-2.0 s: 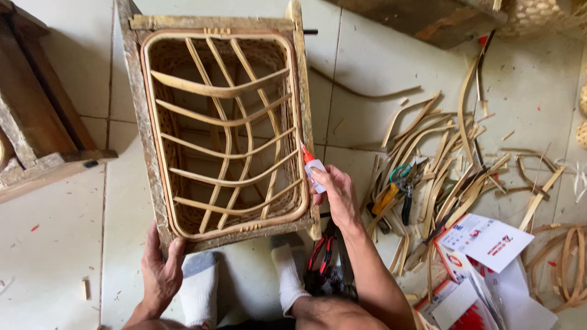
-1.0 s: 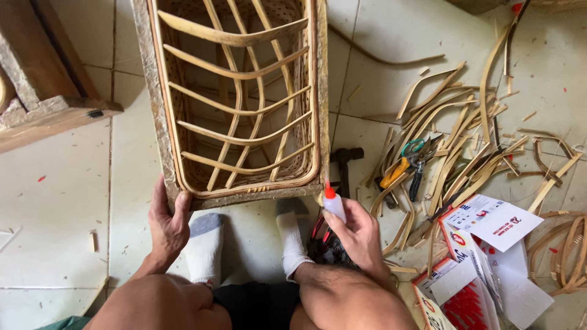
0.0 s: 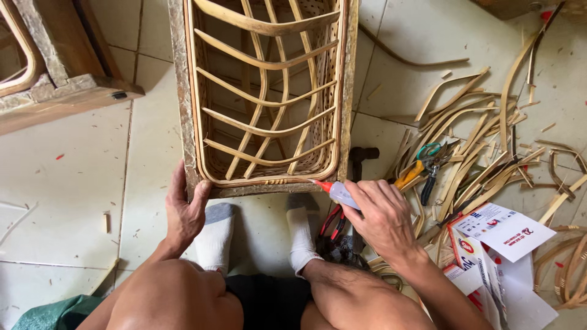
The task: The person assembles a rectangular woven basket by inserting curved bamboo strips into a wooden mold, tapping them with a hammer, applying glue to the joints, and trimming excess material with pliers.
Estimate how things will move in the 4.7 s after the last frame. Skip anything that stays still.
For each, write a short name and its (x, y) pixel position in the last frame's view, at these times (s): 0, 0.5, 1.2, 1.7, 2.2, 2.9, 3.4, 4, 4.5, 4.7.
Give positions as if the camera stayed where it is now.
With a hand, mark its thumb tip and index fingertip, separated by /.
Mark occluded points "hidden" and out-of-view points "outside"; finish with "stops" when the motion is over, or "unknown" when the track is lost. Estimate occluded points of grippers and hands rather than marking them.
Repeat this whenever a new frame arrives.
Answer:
small glue bottle with red nozzle: (340, 193) (321, 191) (286, 197) (265, 200) (255, 199) (194, 155) (192, 72) (191, 53) (188, 8) outside
left hand: (207, 181)/(188, 156) (226, 197)/(194, 152) (223, 204)/(187, 153) (223, 206)/(185, 155) (223, 206)/(184, 157) (215, 193)/(186, 162) (217, 196)/(187, 162) stops
right hand: (347, 205)/(349, 182) (330, 202)/(328, 181) (296, 207)/(291, 186) (275, 209)/(269, 187) (263, 203)/(257, 183) (199, 146)/(187, 135) (199, 57)/(185, 53) (189, 29)/(187, 26) outside outside

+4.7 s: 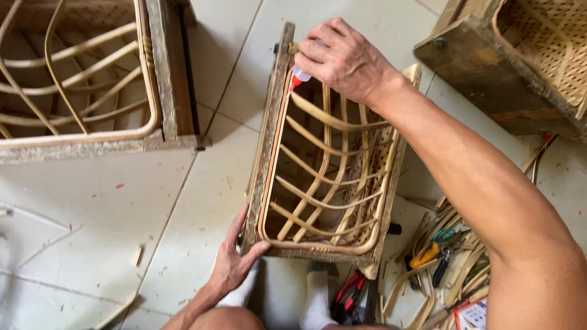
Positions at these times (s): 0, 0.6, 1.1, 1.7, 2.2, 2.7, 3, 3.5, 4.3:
small glue bottle with red nozzle: (300, 74) (350, 76) (343, 74) (382, 83) (416, 95) (437, 105) (426, 169) (415, 155) (394, 220)
wooden mold with basket and bamboo braces: (330, 160) (326, 160) (328, 160) (330, 158) (332, 160) (330, 162) (328, 162) (325, 156) (338, 146)
left hand: (267, 244)/(245, 205) (263, 242)/(243, 204) (265, 242)/(245, 204) (267, 240)/(247, 203) (266, 239)/(247, 203) (261, 239)/(245, 204) (260, 238)/(244, 204) (258, 235)/(243, 203) (267, 226)/(248, 191)
right hand: (307, 56)/(303, 53) (350, 85)/(355, 67) (349, 87)/(352, 69) (386, 93)/(393, 76) (418, 106)/(428, 89) (441, 118)/(451, 103) (430, 164)/(420, 163) (423, 157)/(409, 163) (402, 220)/(390, 219)

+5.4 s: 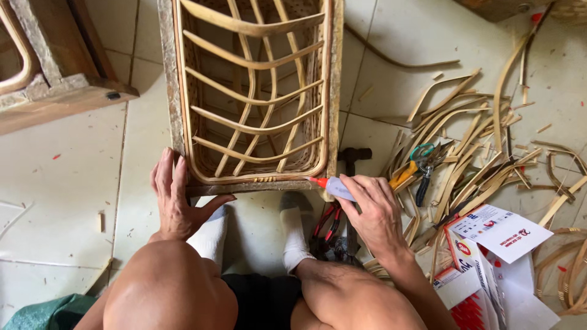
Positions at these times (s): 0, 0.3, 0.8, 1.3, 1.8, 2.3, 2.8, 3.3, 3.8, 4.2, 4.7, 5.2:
small glue bottle with red nozzle: (336, 187) (330, 187) (309, 187) (259, 194) (227, 202) (226, 189) (374, 114) (365, 126) (335, 116) stops
wooden mold with basket and bamboo braces: (255, 82) (251, 85) (259, 85) (257, 83) (261, 80) (253, 79) (248, 95) (254, 106) (282, 119) (285, 107) (208, 94) (71, 82)
wooden mold with basket and bamboo braces: (46, 55) (46, 55) (46, 55) (46, 55) (46, 55) (46, 55) (46, 55) (46, 55) outside outside outside outside
left hand: (230, 197)/(183, 160) (220, 203)/(158, 160) (214, 198)/(168, 161) (214, 202)/(166, 166) (217, 203)/(169, 169) (211, 201)/(174, 170) (190, 183)/(168, 156) (192, 182)/(162, 156) outside outside (120, 147)/(101, 103) (31, 193)/(4, 186)
right hand: (340, 198)/(343, 175) (340, 200)/(343, 178) (329, 201)/(328, 178) (303, 200)/(296, 178) (282, 204)/(272, 182) (284, 186)/(281, 163) (370, 115)/(384, 114) (360, 120)/(377, 115) (327, 162)/(336, 157) (346, 176)/(340, 173) (274, 187)/(269, 178) (230, 77)/(237, 55)

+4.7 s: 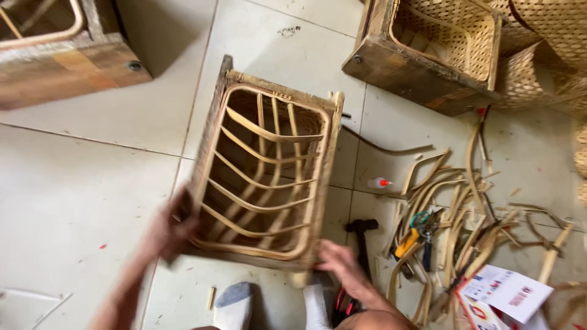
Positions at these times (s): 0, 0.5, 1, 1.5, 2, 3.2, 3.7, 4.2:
wooden mold with basket and bamboo braces: (264, 172) (167, 164) (178, 170) (177, 159) (180, 175) (166, 170) stops
dark metal hammer: (362, 248) (362, 248) (362, 248) (362, 248) (362, 248) (283, 146) (201, 106) (111, 124)
left hand: (197, 216)/(186, 180) (120, 257)/(91, 252) (95, 250)/(104, 243) (88, 258)/(95, 242) (110, 255)/(87, 254) (157, 256)/(127, 237) (156, 254)/(127, 237) (153, 255)/(122, 239)
right hand: (320, 249)/(311, 241) (293, 162)/(296, 146) (282, 206)/(284, 179) (311, 196)/(318, 176) (370, 240)/(375, 231) (277, 154)/(280, 154) (203, 112)/(209, 114) (118, 132)/(128, 133)

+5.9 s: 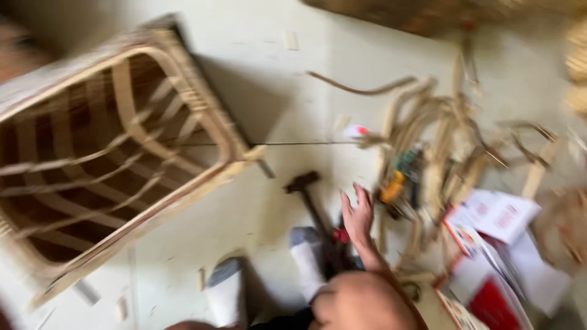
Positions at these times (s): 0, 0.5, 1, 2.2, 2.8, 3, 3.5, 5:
wooden mold with basket and bamboo braces: hidden hidden (69, 160) (180, 133) (182, 145) (184, 141) (190, 145) (127, 175)
red and black pliers: (341, 234) (341, 234) (350, 223) outside outside outside outside hidden
right hand: (343, 196)/(354, 186) (391, 198)/(392, 195) (336, 232)/(347, 224) (4, 231)/(36, 220) outside/(22, 208) outside/(18, 204) outside/(25, 209) (343, 239)/(353, 217)

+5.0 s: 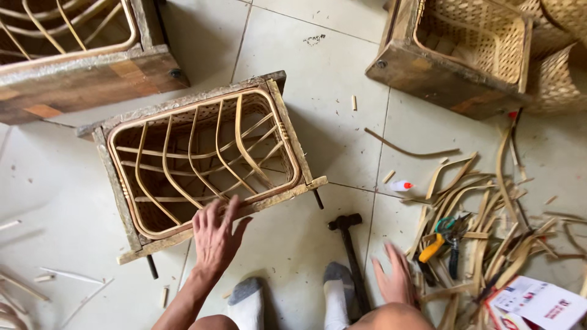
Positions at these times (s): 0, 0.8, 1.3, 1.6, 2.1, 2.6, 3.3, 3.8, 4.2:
wooden mold with basket and bamboo braces: (205, 163) (145, 143) (172, 119) stops
wooden mold with woven basket: (459, 50) (459, 50) (459, 50) (476, 69) (437, 78) (340, 116) (334, 148) (341, 126) (339, 118)
dark metal hammer: (351, 252) (351, 252) (351, 252) (351, 252) (350, 236) (360, 257) (367, 282) (361, 270) (369, 267)
left hand: (248, 221)/(236, 196) (179, 214)/(165, 191) (358, 93)/(357, 67) (434, 89)/(453, 50) (420, 113)/(416, 89) (344, 206)/(334, 190) (295, 215)/(290, 194) (320, 205)/(312, 187) (322, 201)/(314, 177)
right hand: (367, 260)/(379, 242) (231, 201)/(227, 179) (332, 226)/(337, 207) (330, 242)/(341, 232) (344, 246)/(353, 240) (354, 265)/(361, 263) (358, 283)/(370, 279) (354, 277)/(365, 270) (383, 281)/(389, 274)

